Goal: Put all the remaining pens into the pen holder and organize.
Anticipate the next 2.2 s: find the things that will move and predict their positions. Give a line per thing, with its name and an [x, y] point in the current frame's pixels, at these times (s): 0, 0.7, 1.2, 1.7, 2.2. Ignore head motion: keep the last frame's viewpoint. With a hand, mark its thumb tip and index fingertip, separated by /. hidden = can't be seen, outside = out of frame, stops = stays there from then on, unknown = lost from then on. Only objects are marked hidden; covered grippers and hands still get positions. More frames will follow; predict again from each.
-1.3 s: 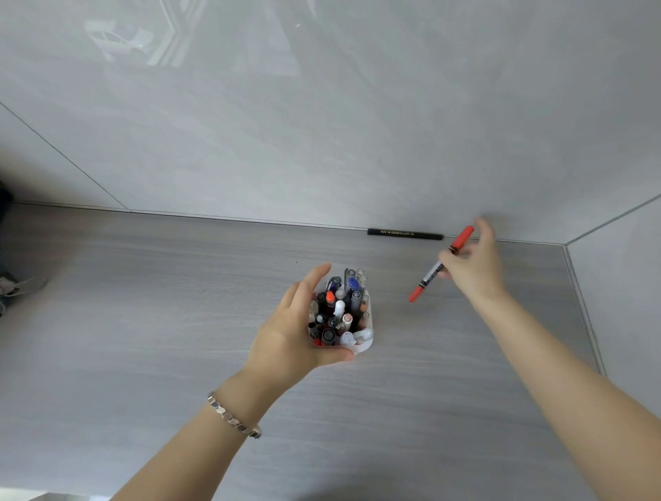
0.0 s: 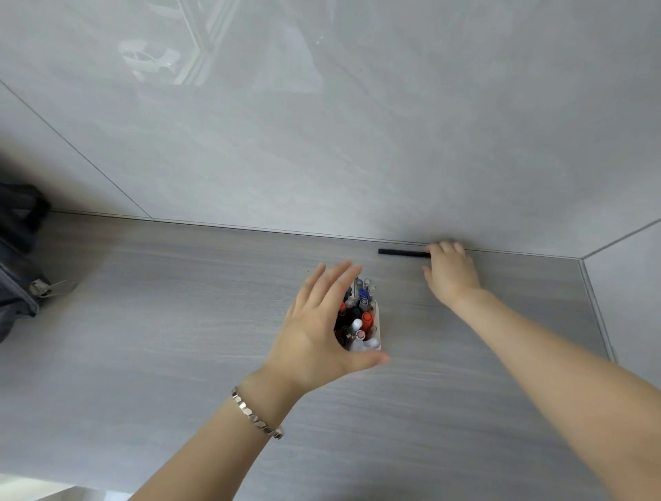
red-capped marker: [367, 320] [367, 320] [367, 320] [368, 346] [199, 268]
black pen: [415, 254] [425, 308] [384, 286] hidden hidden
white and pink pen holder with pens: [358, 322] [361, 336] [350, 333] [349, 339] [207, 283]
left hand: [391, 362]/[364, 264] [384, 350]/[372, 306] [383, 365]/[329, 273] [361, 377]/[337, 278] [222, 305]/[198, 224]
right hand: [428, 263]/[431, 249] [423, 309]/[419, 310] [368, 279]/[382, 263] [381, 308]/[360, 290] [335, 304]/[329, 301]

